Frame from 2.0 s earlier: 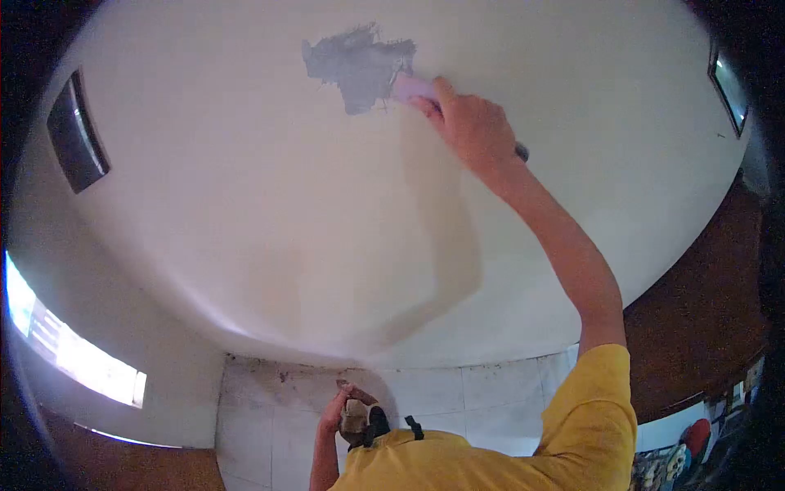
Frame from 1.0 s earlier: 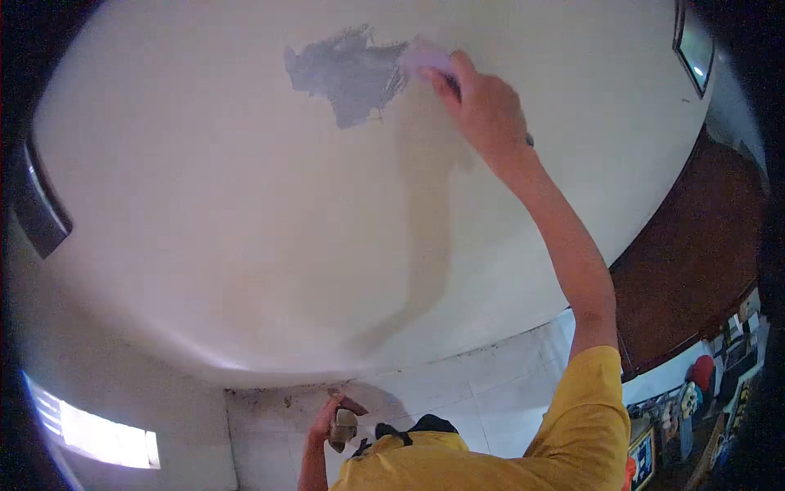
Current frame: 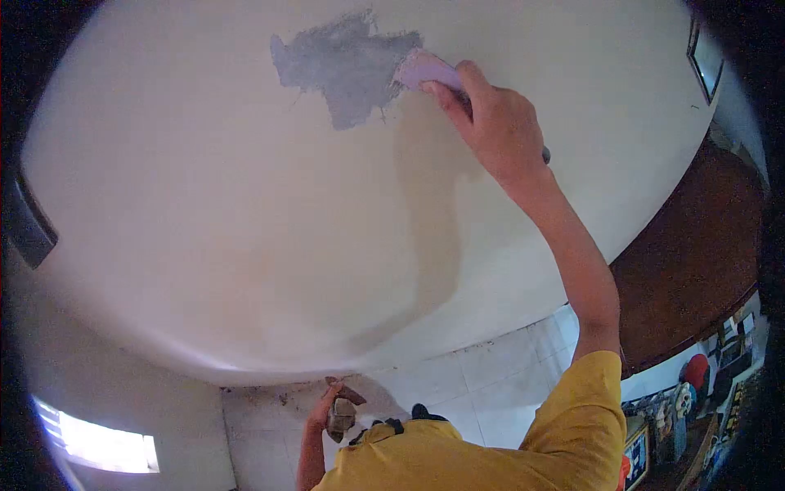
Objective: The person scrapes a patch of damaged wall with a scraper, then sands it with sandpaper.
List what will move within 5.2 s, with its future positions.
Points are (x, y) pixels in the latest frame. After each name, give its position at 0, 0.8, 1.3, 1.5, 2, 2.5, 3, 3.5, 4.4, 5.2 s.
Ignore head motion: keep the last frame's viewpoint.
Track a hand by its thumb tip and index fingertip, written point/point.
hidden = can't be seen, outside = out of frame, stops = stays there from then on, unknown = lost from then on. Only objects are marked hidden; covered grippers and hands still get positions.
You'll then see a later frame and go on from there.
metal scraper with dark handle: (442, 75) (444, 81) (352, 375) (349, 403) (389, 412) (397, 401) (403, 389) (374, 369) (341, 386) (346, 382)
reddish-brown sandpaper sheet: (351, 394) (347, 392) (370, 393) (379, 394) (407, 394) (397, 385) (409, 352) (443, 216) (392, 85) (399, 48)
crumpled olive-brown rag: (341, 419) (338, 417) (349, 418) (352, 435) (384, 441) (391, 427) (397, 416) (371, 398) (336, 415) (341, 412)
left hand: (341, 385)/(358, 399) (335, 382)/(349, 393) (326, 379)/(351, 383) (354, 401)/(357, 401) (389, 415)/(389, 414) (383, 396)/(383, 396) (373, 385)/(371, 380) (354, 356)/(347, 336) (319, 369)/(318, 354) (325, 367)/(324, 348)
right hand: (433, 89)/(464, 84) (434, 100)/(462, 93) (347, 389)/(353, 373) (359, 419)/(354, 403) (395, 404)/(391, 402) (401, 383)/(388, 399) (408, 345)/(401, 340) (425, 222)/(420, 188) (407, 100)/(399, 78) (412, 84)/(405, 61)

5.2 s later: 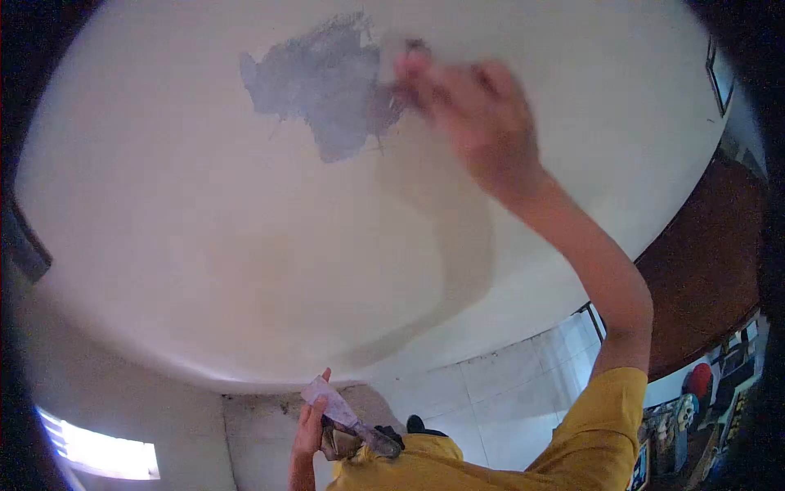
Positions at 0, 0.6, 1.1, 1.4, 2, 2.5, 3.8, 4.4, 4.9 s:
metal scraper with dark handle: (343, 414) (343, 415) (341, 414) (339, 413) (339, 414) (340, 412) (342, 413) (342, 414) (326, 415)
reddish-brown sandpaper sheet: (400, 59) (381, 123) (417, 86) (421, 102) (435, 99) (447, 123) (414, 131) (342, 120) (315, 118)
left hand: (322, 399)/(321, 378) (321, 399)/(320, 380) (322, 397)/(325, 378) (319, 399)/(319, 382) (323, 395)/(323, 378) (321, 395)/(318, 380) (324, 399)/(324, 381) (319, 402)/(319, 392) (305, 403)/(302, 390)
right hand: (416, 104)/(407, 77) (420, 140)/(403, 119) (441, 122)/(427, 92) (435, 135)/(425, 105) (442, 134)/(440, 107) (452, 155)/(447, 139) (421, 156)/(414, 135) (362, 151)/(343, 138) (333, 134)/(318, 122)

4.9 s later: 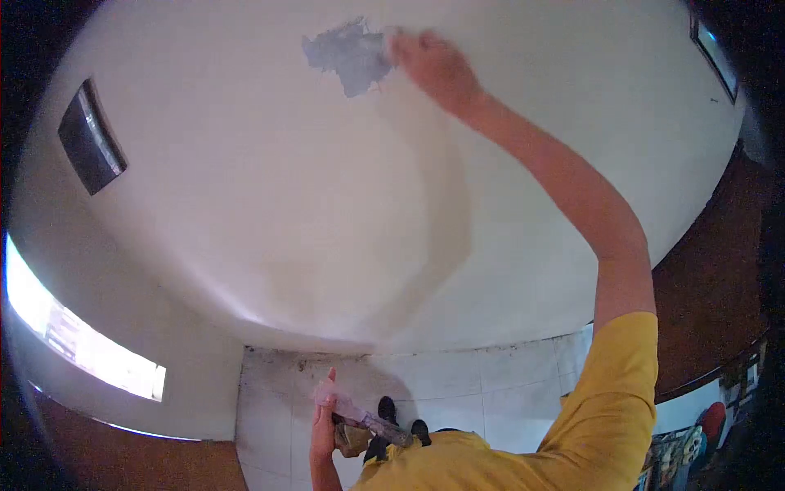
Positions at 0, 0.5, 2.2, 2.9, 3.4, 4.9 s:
metal scraper with dark handle: (353, 411) (346, 416) (347, 417) (362, 411) (399, 415) (347, 413)
reddish-brown sandpaper sheet: (391, 43) (402, 32) (398, 406) (384, 388) (415, 394) (460, 81)
crumpled olive-brown rag: (351, 439) (343, 447) (337, 438) hidden hidden (330, 433)
left hand: (331, 396)/(329, 377) (322, 400)/(322, 382) (329, 416)/(329, 398) (348, 405)/(358, 406) (384, 407)/(386, 404) (334, 396)/(342, 395)
right hand: (411, 65)/(395, 48) (418, 59)/(402, 41) (394, 410)/(395, 403) (381, 389)/(376, 390) (412, 394)/(406, 395) (439, 163)/(440, 104)

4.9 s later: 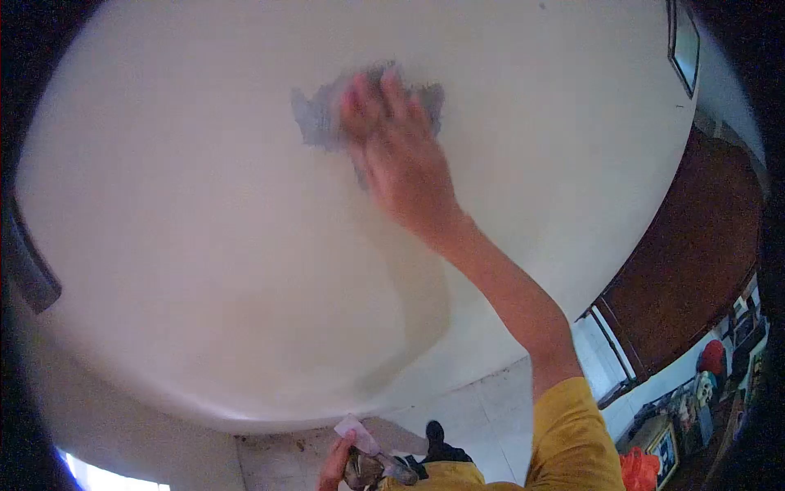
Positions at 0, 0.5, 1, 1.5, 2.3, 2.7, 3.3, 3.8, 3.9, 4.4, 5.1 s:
metal scraper with dark handle: (369, 446) (349, 445) (350, 444) (348, 446) (374, 465) (398, 453) (424, 458) (419, 436) (421, 429) (417, 231) (408, 163)
reddish-brown sandpaper sheet: (357, 98) (353, 160) (295, 215) (380, 358) (384, 444) (401, 440) (428, 446) (415, 427) (428, 439) (380, 423) (371, 418)
crumpled olive-brown rag: (362, 470) (343, 470) (346, 470) (343, 472) outside (410, 481) (431, 481) (424, 464) (415, 461) (377, 455) (363, 446)
left hand: (349, 432)/(356, 431) (329, 430)/(344, 430) (329, 430)/(342, 429) (325, 431)/(342, 432) (349, 457)/(369, 456) (375, 451)/(392, 448) (399, 454)/(410, 454) (391, 438)/(399, 453) (387, 435)/(394, 448) (355, 423)/(372, 424) (352, 412)/(371, 421)
right hand: (360, 164)/(348, 118) (366, 181)/(350, 133) (323, 260)/(298, 217) (412, 340)/(371, 331) (391, 439)/(377, 445) (405, 446)/(410, 441) (460, 456)/(456, 449) (438, 441)/(439, 449) (444, 430)/(446, 439) (440, 246)/(464, 242) (430, 173)/(453, 160)

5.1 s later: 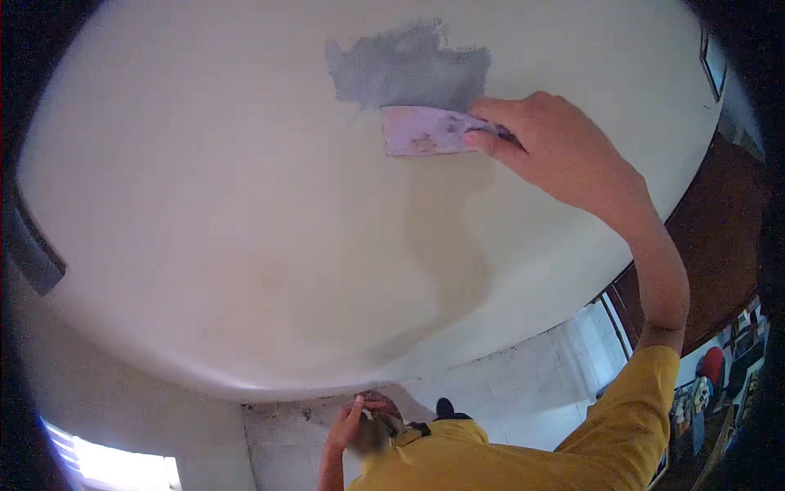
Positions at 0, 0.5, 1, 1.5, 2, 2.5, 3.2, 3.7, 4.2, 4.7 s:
metal scraper with dark handle: (451, 130) (462, 115) (453, 113) (444, 133) (434, 142) (459, 113) (439, 132) (435, 124) (435, 125) (432, 119)
reddish-brown sandpaper sheet: (381, 404) (378, 411) (372, 415) (375, 418) (376, 419) (374, 420) (382, 420) (381, 424) (385, 429) (384, 434)
crumpled olive-brown rag: (372, 433) (366, 440) (363, 440) (362, 443) (360, 442) (362, 445) (367, 444) (367, 447) (370, 451) (367, 457)
left hand: (361, 398)/(381, 406) (356, 401)/(377, 411) (350, 404)/(366, 415) (353, 408)/(374, 418) (355, 409)/(374, 419) (353, 408)/(368, 418) (365, 409)/(381, 420) (366, 414)/(379, 424) (372, 419)/(386, 431) (373, 422)/(382, 437)
right hand: (479, 144)/(501, 132) (468, 132)/(505, 107) (469, 131)/(502, 109) (459, 152)/(496, 128) (447, 163)/(481, 143) (464, 134)/(502, 112) (447, 152)/(480, 133) (460, 140)/(495, 123) (449, 147)/(487, 122) (447, 140)/(487, 115)

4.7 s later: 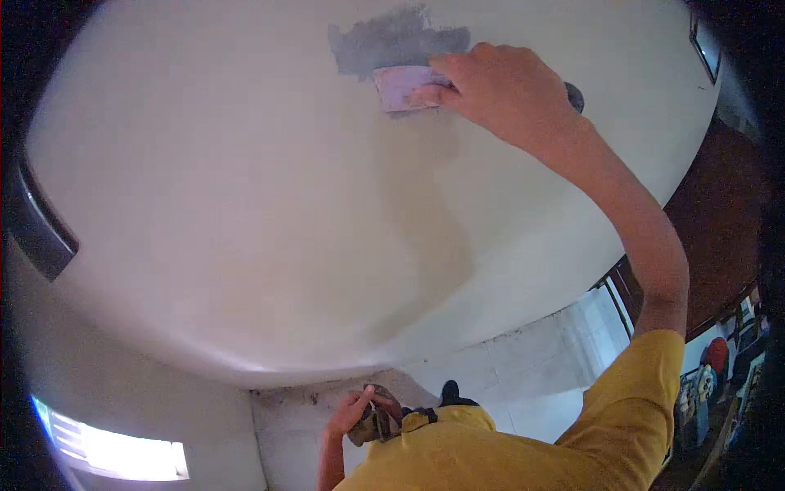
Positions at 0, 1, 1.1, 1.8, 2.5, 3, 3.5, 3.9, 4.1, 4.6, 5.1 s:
metal scraper with dark handle: (420, 82) (408, 87) (421, 91) (403, 115) (408, 99) (432, 82) (423, 88) (421, 90) (432, 85) (418, 89) (427, 86)
reddish-brown sandpaper sheet: (388, 399) (400, 400) (403, 401) (397, 397) (495, 487) (466, 469) (337, 399) (352, 401) (356, 431) (361, 469) hidden
crumpled olive-brown rag: (370, 423) (378, 421) (381, 421) (380, 448) (361, 440) (354, 406) (288, 412) (318, 418) (342, 454) (352, 484) outside
left hand: (376, 386)/(386, 403) (389, 387)/(395, 401) (392, 388)/(394, 402) (406, 418)/(397, 432) outside outside (195, 338)/(309, 416) (324, 406)/(347, 415) (363, 428)/(358, 448) (348, 446)/(367, 471) (338, 467)/(366, 483)
right hand: (432, 98)/(466, 78) (415, 105)/(451, 85) (427, 108)/(463, 89) (405, 132)/(439, 111) (406, 121)/(448, 97) (433, 101)/(464, 78) (420, 104)/(454, 80) (424, 105)/(459, 85) (435, 100)/(469, 84) (420, 103)/(454, 87) (432, 101)/(462, 84)

